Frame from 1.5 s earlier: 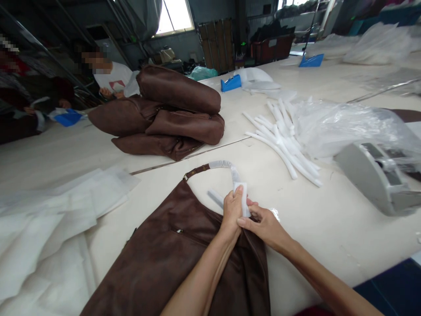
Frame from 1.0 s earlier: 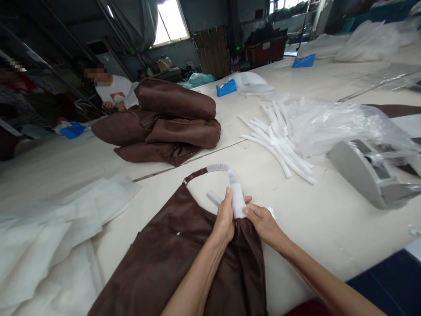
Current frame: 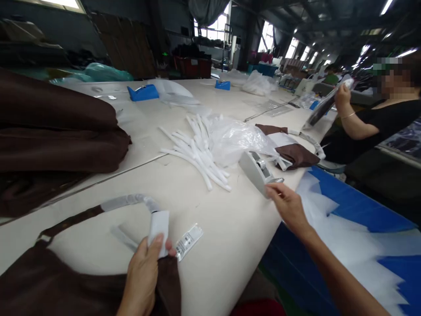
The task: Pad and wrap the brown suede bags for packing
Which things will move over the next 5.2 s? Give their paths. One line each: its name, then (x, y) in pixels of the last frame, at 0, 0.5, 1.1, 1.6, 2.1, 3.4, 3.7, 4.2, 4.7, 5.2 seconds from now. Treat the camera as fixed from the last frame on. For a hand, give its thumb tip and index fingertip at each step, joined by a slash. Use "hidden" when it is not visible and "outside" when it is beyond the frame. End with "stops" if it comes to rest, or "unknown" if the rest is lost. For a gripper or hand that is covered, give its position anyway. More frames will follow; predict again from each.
brown suede bag: (69, 294) (101, 270) (110, 269) outside outside outside outside outside outside outside
small white foam sheet: (159, 231) (189, 224) (187, 225) (194, 225) (197, 226) (194, 242) (200, 233) (206, 222) stops
piece of clear tape: hidden hidden (286, 203) (249, 211) (191, 230) hidden hidden hidden hidden hidden
left hand: (167, 232)/(165, 243) (192, 224)/(192, 238) (193, 223)/(192, 238) (192, 227)/(193, 238) (189, 230)/(192, 240) (183, 232)/(188, 222) (187, 231)/(182, 219) (168, 222)/(176, 221) (138, 205)/(136, 201) (87, 232)/(75, 244)
right hand: (265, 190)/(262, 191) (270, 172)/(274, 180) (286, 186)/(288, 192) (252, 212)/(254, 220) (191, 230)/(203, 238) (180, 233)/(183, 232) (182, 224)/(187, 228) (204, 232)/(204, 228) (191, 206)/(190, 207) (199, 203)/(196, 203)

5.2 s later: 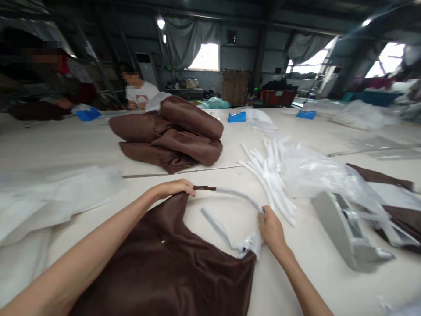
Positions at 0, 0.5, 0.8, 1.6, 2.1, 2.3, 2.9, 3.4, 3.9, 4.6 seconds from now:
brown suede bag: (168, 268) (190, 266) (196, 262) (197, 263) (184, 267) (185, 276) (184, 297) (184, 281) (188, 286) (186, 285)
small white foam sheet: hidden hidden hidden hidden hidden hidden (264, 224) (220, 227) (218, 216) (218, 213)
left hand: (200, 194)/(193, 198) (223, 204)/(211, 206) (227, 224)/(222, 212) (222, 215)/(219, 218) (221, 216)/(218, 220) (221, 217)/(218, 220) (215, 218)/(211, 220) (213, 213)/(208, 217) (216, 213)/(212, 210) (216, 214)/(217, 210)
right hand: (262, 215)/(259, 214) (272, 206)/(268, 204) (315, 208)/(307, 204) (311, 191)/(308, 180) (310, 189)/(310, 179) (308, 188)/(307, 186) (263, 209)/(267, 212) (217, 213)/(220, 212) (223, 216)/(219, 212) (224, 216)/(223, 212)

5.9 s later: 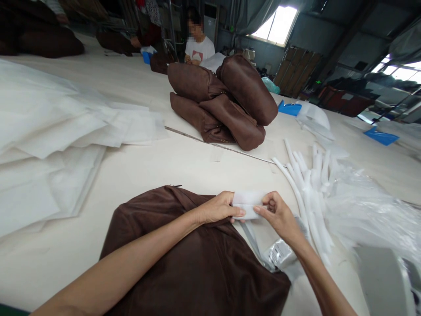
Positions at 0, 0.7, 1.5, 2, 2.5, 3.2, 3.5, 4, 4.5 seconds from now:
brown suede bag: (191, 262) (192, 255) (200, 250) (229, 242) (232, 248) (232, 252) (201, 259) (190, 253) (192, 250)
piece of clear tape: hidden hidden hidden hidden hidden outside outside (250, 215) hidden
left hand: (251, 215)/(250, 215) (246, 210)/(247, 206) (252, 212)/(249, 209) (254, 210)/(242, 210) (257, 212)/(245, 212) (257, 210)/(243, 208) (258, 216)/(247, 213) (251, 213)/(243, 213) (252, 208)/(242, 215)
right hand: (256, 208)/(261, 201) (259, 209)/(253, 207) (263, 213)/(257, 218) (353, 276)/(345, 266) outside outside outside (255, 216)/(252, 227) (251, 218)/(247, 227)

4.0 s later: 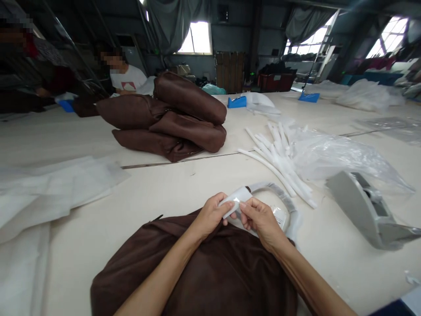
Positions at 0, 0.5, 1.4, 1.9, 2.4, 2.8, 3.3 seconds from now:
brown suede bag: (197, 272) (198, 268) (209, 249) (200, 267) (195, 298) (226, 251) (221, 249)
small white foam sheet: (294, 226) (294, 226) (294, 226) (279, 225) (238, 165) stops
small white foam sheet: (236, 201) (237, 202) (240, 213) (209, 163) (176, 177) stops
left hand: (237, 202)/(233, 207) (236, 198)/(232, 209) (241, 205)/(241, 197) (206, 159)/(209, 167) (144, 219)/(147, 231) (159, 243)/(154, 231) (236, 249)/(232, 222)
right hand: (241, 203)/(244, 214) (239, 207)/(241, 216) (236, 197)/(239, 205) (290, 224)/(285, 228) (279, 310)/(268, 257) (309, 218)/(302, 210) (304, 264)/(296, 242)

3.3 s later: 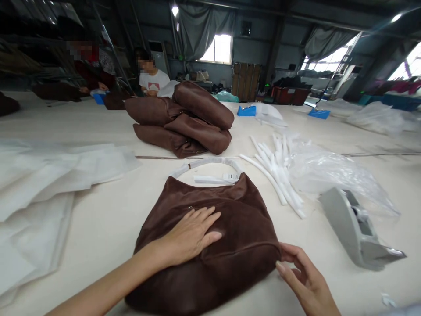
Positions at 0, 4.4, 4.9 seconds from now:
right hand: (279, 264)/(276, 246) outside outside

